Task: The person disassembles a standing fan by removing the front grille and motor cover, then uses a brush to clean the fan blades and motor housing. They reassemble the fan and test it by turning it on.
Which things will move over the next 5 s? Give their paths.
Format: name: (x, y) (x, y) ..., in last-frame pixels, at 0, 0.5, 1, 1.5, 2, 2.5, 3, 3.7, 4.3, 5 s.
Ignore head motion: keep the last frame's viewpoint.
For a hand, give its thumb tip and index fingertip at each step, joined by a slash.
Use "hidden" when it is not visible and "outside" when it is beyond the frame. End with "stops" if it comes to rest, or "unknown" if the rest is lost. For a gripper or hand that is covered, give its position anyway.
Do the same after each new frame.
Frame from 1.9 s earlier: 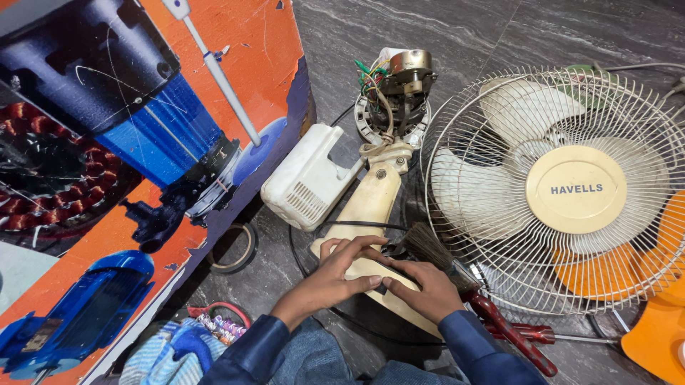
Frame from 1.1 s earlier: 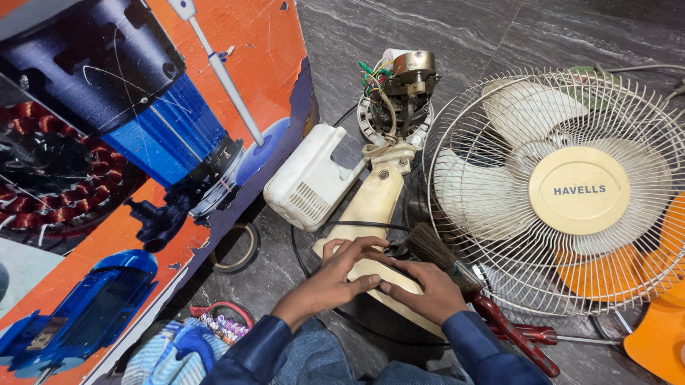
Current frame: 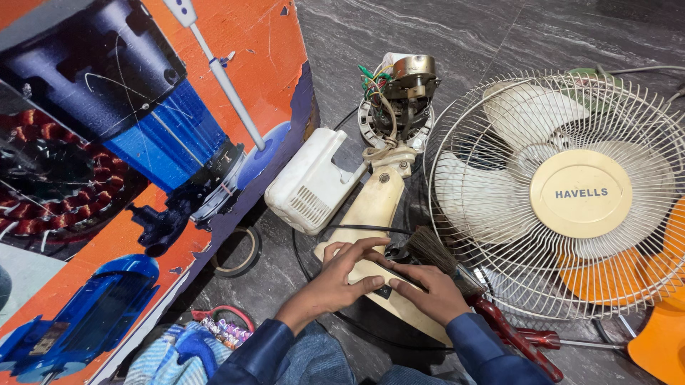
left hand: (385, 284)/(387, 241) (384, 285)/(382, 236) (384, 282)/(377, 232) (370, 253)/(374, 230) (372, 257)/(377, 236) (384, 286)/(382, 238) (382, 285)/(382, 250) (380, 264)/(381, 243) (384, 280)/(386, 245) (380, 284)/(385, 241)
right hand: (393, 286)/(395, 267) (390, 288)/(395, 267) (388, 292)/(395, 263) (384, 293)/(391, 266) (387, 291)/(386, 268) (399, 273)/(393, 267) (390, 287)/(395, 268) (386, 292)/(391, 268) (400, 271)/(401, 265) (389, 286)/(398, 268)

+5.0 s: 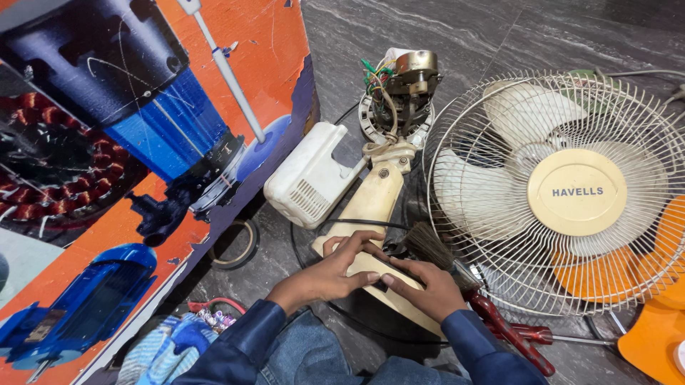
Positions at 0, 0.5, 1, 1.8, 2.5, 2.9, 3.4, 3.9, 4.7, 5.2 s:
left hand: (377, 280)/(382, 238) (375, 257)/(380, 231) (380, 268)/(380, 234) (379, 285)/(385, 239) (360, 239)/(377, 230) (373, 257)/(377, 234) (378, 284)/(381, 234) (374, 286)/(376, 240) (373, 281)/(371, 239) (375, 254)/(377, 238)
right hand: (385, 282)/(394, 265) (382, 286)/(388, 262) (385, 289)/(387, 261) (409, 261)/(396, 263) (378, 288)/(389, 262) (383, 290)/(390, 264) (400, 266)/(399, 265) (392, 275)/(393, 263) (387, 279)/(392, 264) (380, 287)/(385, 262)

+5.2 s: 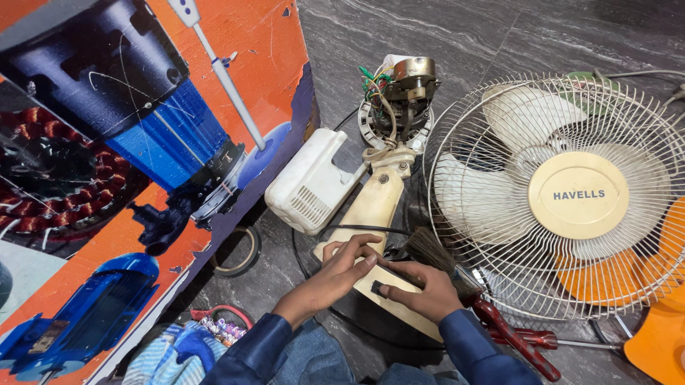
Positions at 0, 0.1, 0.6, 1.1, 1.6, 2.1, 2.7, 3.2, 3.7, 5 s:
left hand: (377, 259)/(379, 243) (377, 264)/(377, 243) (382, 273)/(381, 243) (383, 289)/(385, 250) (379, 288)/(379, 251) (365, 251)/(373, 237) (375, 259)/(375, 239) (371, 283)/(374, 236) (376, 279)/(389, 246) (379, 290)/(377, 255)
right hand: (383, 292)/(387, 266) (383, 291)/(386, 265) (386, 293)/(389, 266) (404, 269)/(403, 269) (393, 279)/(395, 267) (381, 290)/(392, 271) (387, 289)/(389, 268) (383, 312)/(388, 270) (398, 324)/(393, 270) (388, 295)/(394, 264)

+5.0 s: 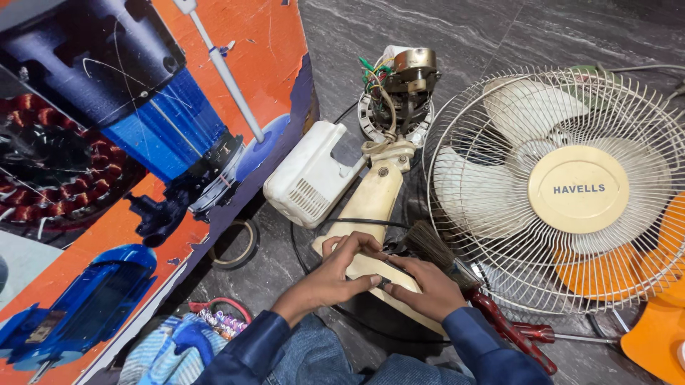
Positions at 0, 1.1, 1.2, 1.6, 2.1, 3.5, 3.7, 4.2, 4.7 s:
left hand: (377, 283)/(376, 249) (377, 269)/(376, 250) (377, 269)/(376, 250) (379, 273)/(377, 249) (382, 281)/(382, 251) (377, 280)/(379, 250) (379, 285)/(379, 250) (376, 282)/(369, 243) (372, 275)/(364, 241)

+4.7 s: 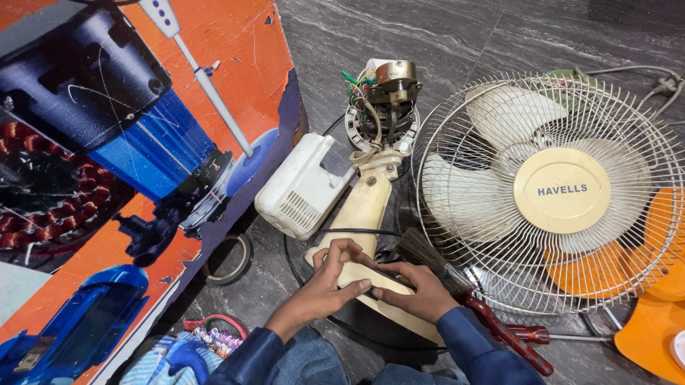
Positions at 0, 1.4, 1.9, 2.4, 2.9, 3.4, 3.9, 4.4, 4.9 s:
left hand: (369, 284)/(359, 250) (374, 291)/(375, 254) (371, 288)/(371, 264) (373, 278)/(373, 253) (372, 282)/(374, 258) (369, 280)/(373, 258) (374, 296)/(374, 259) (375, 289)/(373, 272) (376, 292)/(374, 267)

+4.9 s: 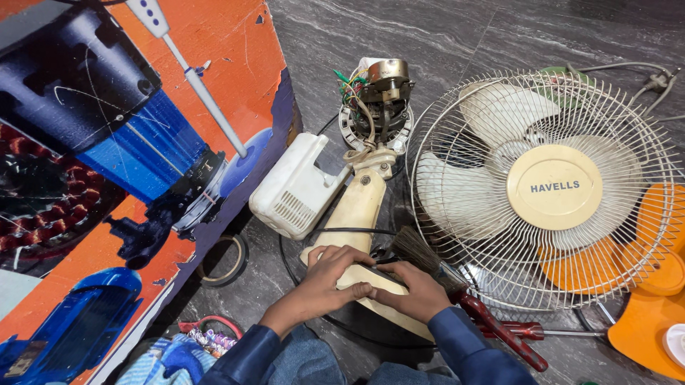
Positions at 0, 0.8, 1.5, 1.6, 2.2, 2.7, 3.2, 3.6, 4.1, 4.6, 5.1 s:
left hand: (372, 290)/(370, 266) (372, 285)/(369, 271) (365, 268)/(368, 264) (359, 262)/(367, 264) (354, 257)/(364, 265) (370, 284)/(367, 266) (372, 283)/(368, 269) (369, 283)/(366, 264) (361, 265)/(366, 258) (358, 261)/(365, 258) (364, 269)/(367, 256)

